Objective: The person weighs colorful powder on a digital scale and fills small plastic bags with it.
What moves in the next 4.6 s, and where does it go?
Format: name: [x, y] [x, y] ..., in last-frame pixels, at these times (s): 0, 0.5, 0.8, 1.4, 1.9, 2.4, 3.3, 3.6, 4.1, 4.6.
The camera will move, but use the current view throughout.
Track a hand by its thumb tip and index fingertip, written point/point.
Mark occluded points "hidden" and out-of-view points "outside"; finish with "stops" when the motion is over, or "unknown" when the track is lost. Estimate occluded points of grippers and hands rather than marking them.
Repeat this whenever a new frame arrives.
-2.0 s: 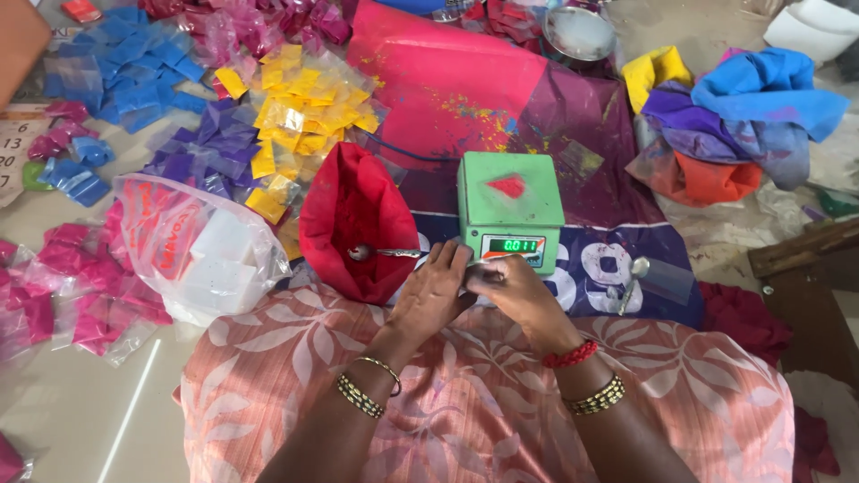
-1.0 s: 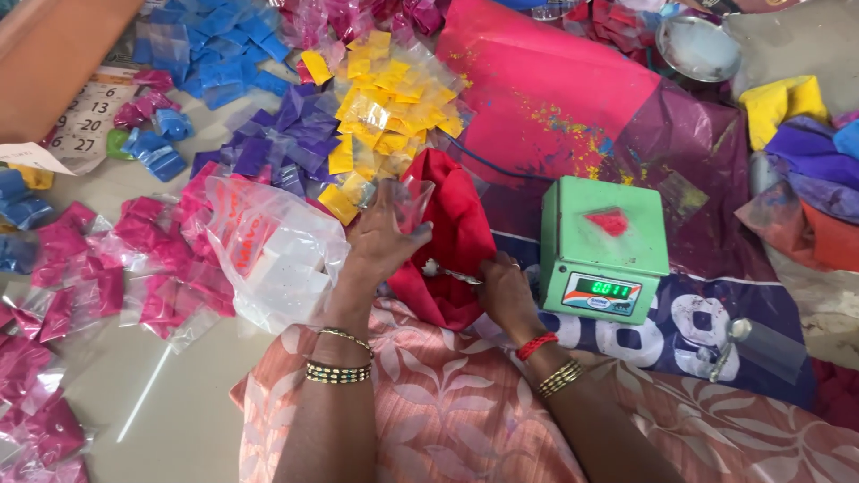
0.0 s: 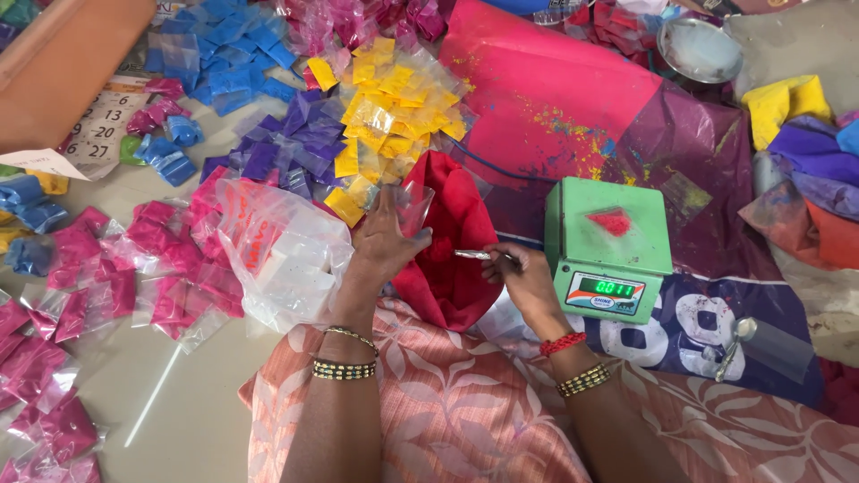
metal spoon: [471, 254] [494, 239] [509, 215] [488, 253] [476, 276] [484, 265] stops
small clear bag of red powder: [609, 224] [609, 224] [609, 224] [609, 224] [609, 224] [608, 228] [531, 71] [531, 71] [531, 71] hidden
small clear bag for red powder: [413, 208] [416, 216] [438, 225] [459, 227] [440, 217] [448, 220] [463, 220] [491, 245] [630, 211] [647, 211]
left hand: [430, 234]/[401, 195] [428, 241]/[399, 194] [443, 251]/[427, 210] [473, 250]/[453, 213] [453, 239]/[432, 204] [458, 243]/[439, 212] [475, 254]/[461, 222] [499, 277]/[483, 236] [523, 268]/[506, 223] [502, 314]/[506, 300]
right hand: [494, 253]/[484, 251] [530, 242]/[520, 236] [555, 212]/[543, 211] [513, 241]/[486, 214] [506, 279]/[505, 268] [625, 241]/[617, 216] [547, 94]/[540, 96] [494, 265]/[497, 236] [629, 218]/[624, 214] [635, 253]/[632, 243]

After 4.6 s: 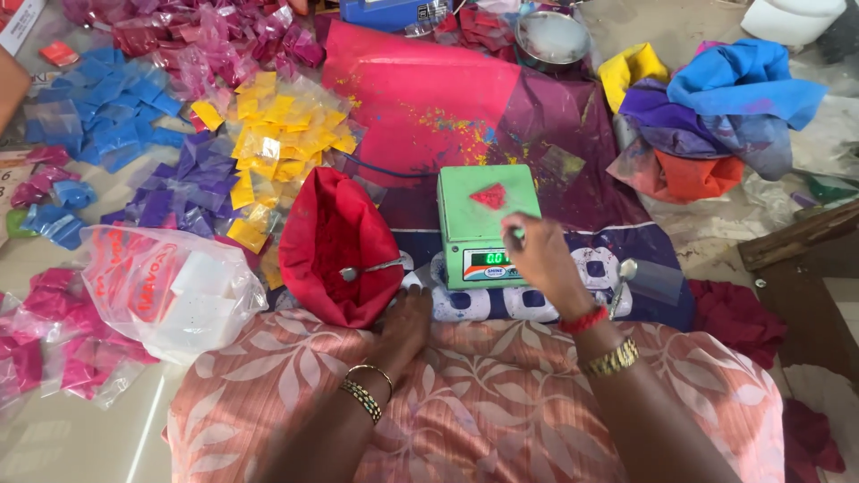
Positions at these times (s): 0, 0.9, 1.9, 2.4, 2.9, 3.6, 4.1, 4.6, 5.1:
small clear bag for red powder: hidden [417, 295] [418, 294] [436, 290] [440, 296] [463, 288] [442, 277] [405, 253] [298, 221]
left hand: [424, 311]/[426, 298] [418, 305]/[409, 292] [416, 280]/[411, 280] [439, 286]/[439, 268] [424, 295]/[444, 271] [469, 330]/[466, 266] [452, 296]/[433, 261] [419, 280]/[391, 244] [326, 226]/[289, 212]
right hand: [507, 232]/[504, 224] [438, 308]/[431, 300] [440, 307]/[439, 290] [443, 301]/[454, 282] [451, 301]/[443, 293] [453, 302]/[447, 299] [448, 276]/[441, 277] [411, 249]/[412, 239] [394, 269]/[394, 253]

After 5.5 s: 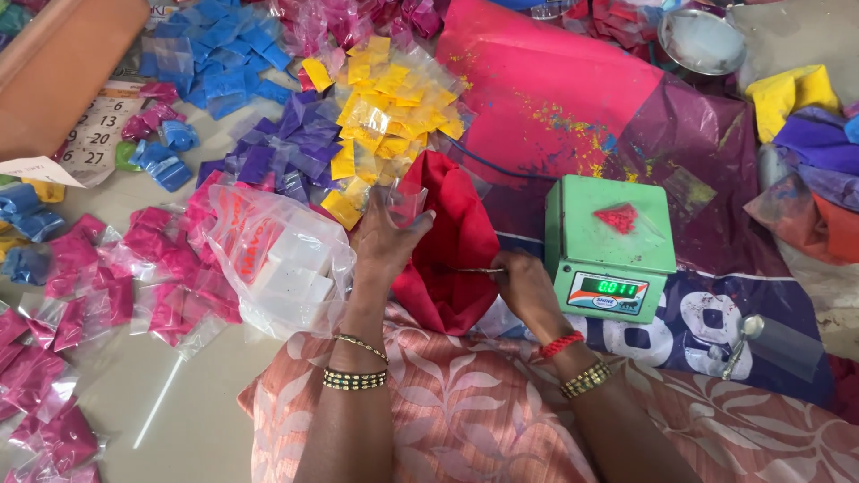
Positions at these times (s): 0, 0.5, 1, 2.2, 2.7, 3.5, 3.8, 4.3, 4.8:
metal spoon: [472, 271] [469, 247] [472, 262] [473, 258] [507, 215] [503, 228] [501, 232] [467, 269] [467, 269]
small clear bag for red powder: [404, 205] [409, 206] [409, 208] [411, 211] [431, 222] [447, 222] [423, 215] [515, 274] [698, 237]
left hand: [431, 216]/[393, 194] [435, 218]/[398, 189] [436, 222]/[392, 187] [433, 227]/[391, 189] [444, 244]/[416, 205] [460, 245]/[432, 210] [445, 221]/[428, 194] [529, 299]/[520, 258] [640, 252]/[613, 214]
right hand: [496, 276]/[495, 265] [490, 255]/[481, 241] [497, 264]/[488, 259] [503, 260]/[492, 258] [551, 222]/[539, 218] [505, 240]/[482, 216] [541, 245]/[528, 228] [524, 289]/[538, 261] [729, 249]/[732, 240]

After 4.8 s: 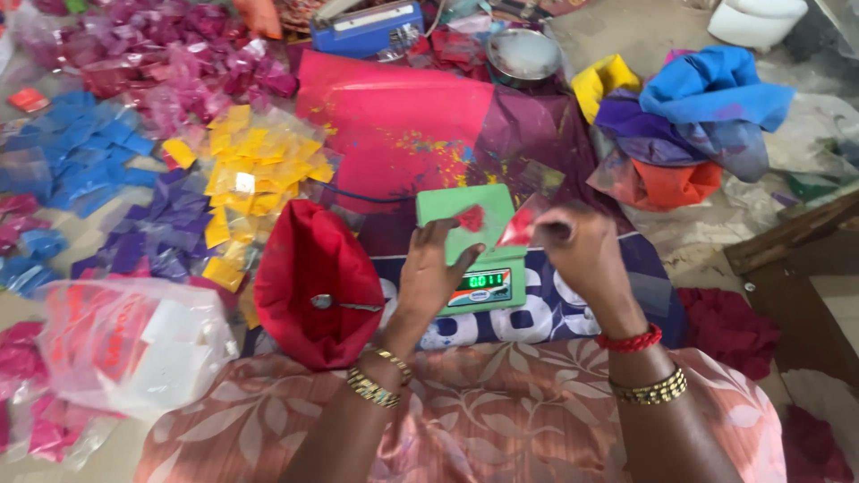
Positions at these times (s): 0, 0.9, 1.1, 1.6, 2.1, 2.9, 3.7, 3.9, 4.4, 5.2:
small clear bag for red powder: [468, 219] [386, 132] [365, 148] [365, 148] [365, 148] hidden hidden hidden hidden hidden
small clear bag for red powder: [518, 227] [470, 216] [471, 214] [477, 208] stops
small empty clear bag: hidden hidden hidden hidden hidden [407, 339] [402, 317] [405, 318] [411, 324] [413, 328]
left hand: [483, 250]/[457, 223] [372, 120]/[374, 121] [358, 135]/[359, 139] [360, 167]/[352, 154] [362, 300]/[361, 288] [398, 327]/[399, 321] [382, 306]/[386, 307] [394, 311]/[383, 299] [412, 321]/[411, 303] [414, 336]/[412, 310]
right hand: [537, 231]/[538, 223] [482, 219]/[487, 219] [485, 215]/[497, 214] [457, 231]/[456, 221] [376, 364]/[390, 345] [418, 331]/[416, 325] [432, 320]/[425, 305] [431, 324]/[429, 310] [425, 332]/[414, 322] [428, 341]/[417, 319]

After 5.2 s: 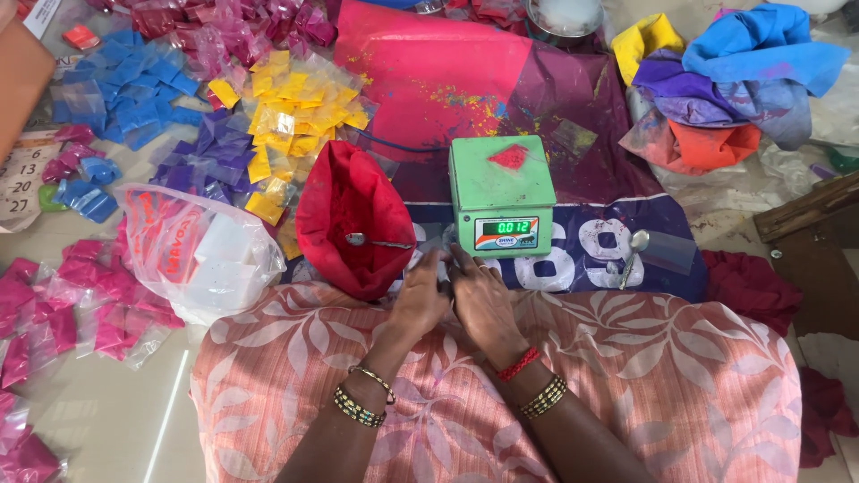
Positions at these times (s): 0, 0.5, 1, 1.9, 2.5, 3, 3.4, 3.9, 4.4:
metal spoon: [378, 241] [378, 241] [378, 241] [421, 220] [562, 190] [551, 182] [538, 187] stops
small empty clear bag: [444, 272] [470, 274] [417, 244] [376, 234] [473, 182] [496, 163] [491, 165] [489, 163] [484, 159]
left hand: [444, 281]/[444, 256] [466, 297]/[466, 248] [424, 262]/[406, 226] [405, 245]/[375, 218] [492, 194]/[473, 173] [520, 177]/[499, 158] [514, 177]/[501, 164] [509, 173]/[498, 162] [505, 168]/[495, 157]
right hand: [458, 285]/[450, 263] [464, 282]/[458, 276] [452, 235]/[446, 232] [449, 239]/[447, 226] [583, 211]/[579, 204] [572, 204]/[568, 196] [565, 208]/[559, 201] [565, 210]/[558, 202] [567, 215]/[560, 211]

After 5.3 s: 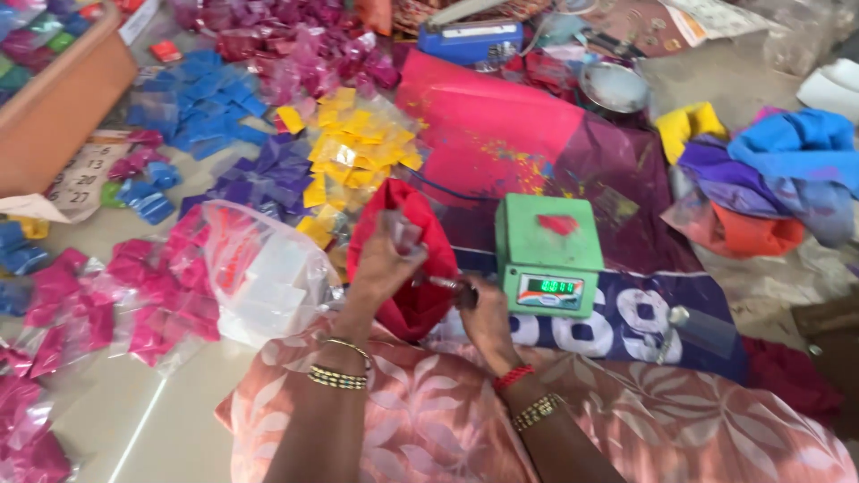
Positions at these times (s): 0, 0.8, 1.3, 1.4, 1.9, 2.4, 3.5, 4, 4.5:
metal spoon: [440, 282] [398, 271] stops
small empty clear bag: [404, 235] [426, 242] [446, 262] [449, 263] [447, 261] [458, 261] hidden [494, 282] [482, 288]
left hand: [424, 246]/[402, 219] [444, 259]/[424, 214] [438, 249]/[440, 236] [441, 252]/[441, 236] [437, 252]/[440, 242] [448, 261]/[447, 242] [476, 289]/[492, 269] [494, 313]/[492, 258] [484, 305]/[471, 272]
right hand: [465, 287]/[458, 279] [452, 259]/[457, 254] [461, 263]/[469, 262] [470, 265]/[467, 263] [465, 273]/[470, 263] [471, 273]/[476, 258] [492, 288]/[493, 281] [482, 301]/[482, 299] [480, 300]/[482, 283]

